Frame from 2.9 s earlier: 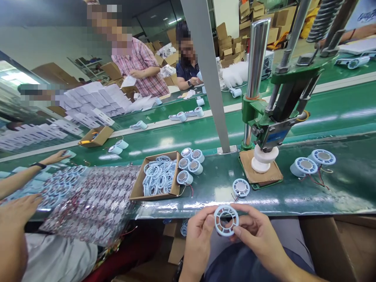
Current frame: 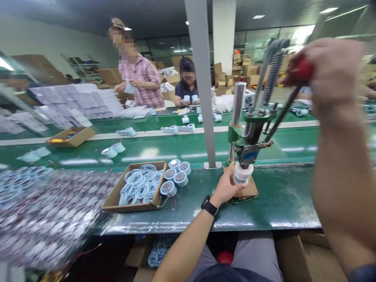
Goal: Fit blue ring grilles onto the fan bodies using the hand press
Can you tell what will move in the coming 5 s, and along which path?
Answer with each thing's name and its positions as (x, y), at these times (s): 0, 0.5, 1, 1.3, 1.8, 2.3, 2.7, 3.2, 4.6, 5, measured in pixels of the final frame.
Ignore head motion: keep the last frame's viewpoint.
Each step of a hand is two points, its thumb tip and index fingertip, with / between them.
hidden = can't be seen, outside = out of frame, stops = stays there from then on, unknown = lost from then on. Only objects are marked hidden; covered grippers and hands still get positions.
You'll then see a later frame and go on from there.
blue fan body with wires: (241, 177) (240, 178) (239, 177) (259, 178) (282, 184) stops
blue ring grille: (241, 173) (248, 174) (255, 175) (259, 176) (284, 182) stops
blue fan body with wires: (181, 179) (169, 176) (211, 193) (211, 193) (211, 193) (217, 213) (215, 213) (218, 219) stops
blue ring grille: hidden hidden hidden hidden (200, 210) (204, 208) (216, 209) (218, 216) stops
left hand: (242, 184)/(236, 165) (182, 184)/(186, 174) (169, 177)/(173, 170) (154, 170)/(151, 166) (190, 219)/(197, 215) (204, 214)/(196, 192) (213, 217)/(210, 193) (222, 228)/(200, 198) (214, 225)/(218, 203) (216, 229)/(214, 204)

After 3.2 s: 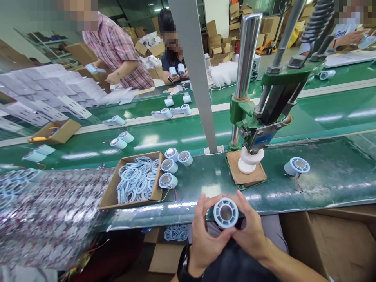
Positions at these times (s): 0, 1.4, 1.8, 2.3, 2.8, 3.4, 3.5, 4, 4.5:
blue fan body with wires: (226, 214) (226, 219) (226, 218) (226, 224) (226, 227) (225, 226) (224, 225) (220, 219) (221, 220)
blue ring grille: (226, 212) (225, 217) (226, 215) (225, 222) (225, 224) (224, 224) (223, 223) (220, 217) (221, 218)
left hand: (231, 224)/(203, 193) (222, 227)/(224, 200) (225, 231)/(220, 200) (207, 213)/(220, 202) (234, 247)/(220, 204) (229, 244)/(223, 206) (223, 240)/(218, 205) (204, 213)/(216, 201) (234, 234)/(219, 200)
right hand: (227, 216)/(235, 190) (225, 220)/(227, 199) (226, 221)/(228, 199) (226, 225)/(228, 203) (227, 234)/(255, 202) (226, 230)/(234, 205) (225, 229)/(226, 208) (221, 223)/(221, 201) (224, 224)/(228, 200)

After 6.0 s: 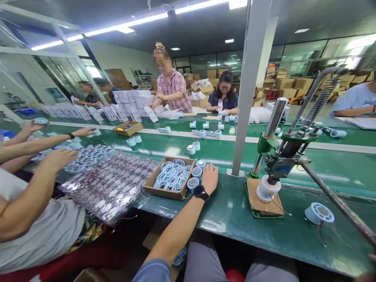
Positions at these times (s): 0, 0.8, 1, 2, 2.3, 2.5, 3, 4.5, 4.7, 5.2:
blue fan body with wires: (266, 191) (266, 192) (266, 194) (294, 197) (307, 207) stops
blue ring grille: hidden hidden hidden (296, 195) (310, 205) stops
blue fan body with wires: (211, 168) (217, 183) (217, 183) (217, 183) (217, 183) (214, 185) (243, 223) (243, 232) (247, 237) (244, 237)
blue ring grille: hidden hidden hidden hidden hidden (176, 164) (224, 215) (246, 228) (251, 232) (247, 233)
blue fan body with wires: (191, 150) (201, 146) (203, 146) (210, 172) stops
blue fan body with wires: (196, 146) hidden hidden (220, 176) stops

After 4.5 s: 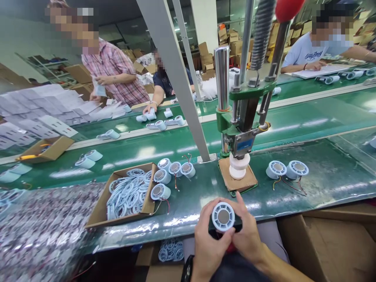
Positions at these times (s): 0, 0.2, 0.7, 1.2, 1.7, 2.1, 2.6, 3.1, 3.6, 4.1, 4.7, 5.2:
blue fan body with wires: (223, 218) (224, 229) (221, 231) (217, 233) (216, 233) (216, 234) (216, 236) (215, 231) (218, 239) (217, 232) (218, 243) (210, 237)
blue ring grille: (223, 216) (224, 229) (221, 231) (221, 231) (217, 232) (219, 233) (217, 235) (218, 228) (219, 238) (217, 232) (218, 243) (209, 235)
left hand: (227, 224)/(217, 202) (229, 238)/(204, 207) (228, 239)/(204, 208) (217, 238)/(220, 215) (204, 223)/(217, 213) (222, 243)/(218, 216) (202, 222)/(216, 218) (222, 238)/(218, 211) (211, 229)/(220, 218) (212, 243)/(210, 211) (228, 255)/(213, 218) (221, 254)/(205, 223)
right hand: (222, 220)/(233, 191) (224, 232)/(251, 204) (215, 242)/(233, 204) (211, 252)/(212, 212) (206, 251)/(210, 213) (212, 251)/(210, 214) (207, 253)/(210, 215) (210, 247)/(211, 210) (209, 254)/(213, 216) (212, 242)/(214, 212) (221, 245)/(244, 223) (217, 233)/(221, 207)

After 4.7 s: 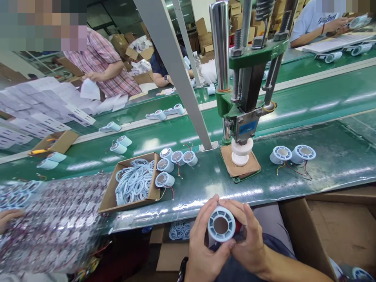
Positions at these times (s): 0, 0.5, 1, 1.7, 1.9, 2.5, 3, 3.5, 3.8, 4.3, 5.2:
blue fan body with wires: (222, 225) (214, 219) (211, 189) (211, 195) (211, 192) (212, 192) (215, 189) (218, 190) (224, 192) (222, 190) (222, 190)
blue ring grille: (222, 225) (213, 218) hidden hidden hidden hidden hidden hidden hidden hidden hidden
blue ring grille: hidden hidden hidden hidden hidden hidden hidden hidden (201, 191) (207, 202) (211, 217)
left hand: (232, 236)/(216, 203) (225, 235)/(209, 207) (178, 217)/(174, 214) (220, 202)/(201, 178) (219, 194)/(200, 175) (219, 197)/(200, 176) (142, 157)/(140, 154) (160, 174)/(165, 176) (195, 206)/(202, 207) (207, 211)/(187, 193) (220, 238)/(179, 198)
right hand: (224, 226)/(248, 206) (221, 216)/(224, 192) (210, 194)/(208, 179) (212, 189)/(203, 189) (213, 191)/(204, 190) (215, 190)/(211, 190) (215, 195)/(208, 184) (220, 196)/(211, 181) (227, 198)/(219, 181) (227, 206)/(223, 184) (220, 211)/(205, 198)

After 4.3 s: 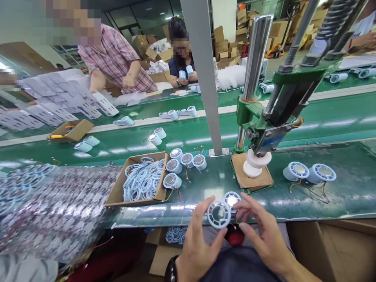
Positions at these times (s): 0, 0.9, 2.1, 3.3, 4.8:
hand press lever with red knob: (354, 23) (354, 23) (354, 23) (354, 23) outside
blue fan body with wires: (231, 201) (231, 201) (231, 201) (233, 204) (254, 167)
blue ring grille: (219, 214) (226, 233) (225, 227) (232, 202) hidden
left hand: (217, 223)/(200, 201) (234, 258)/(193, 207) (230, 244)/(219, 207) (234, 210)/(229, 192) (259, 173)/(252, 151)
right hand: (239, 221)/(236, 196) (235, 227)/(217, 210) (226, 225)/(215, 208) (234, 209)/(231, 190) unknown

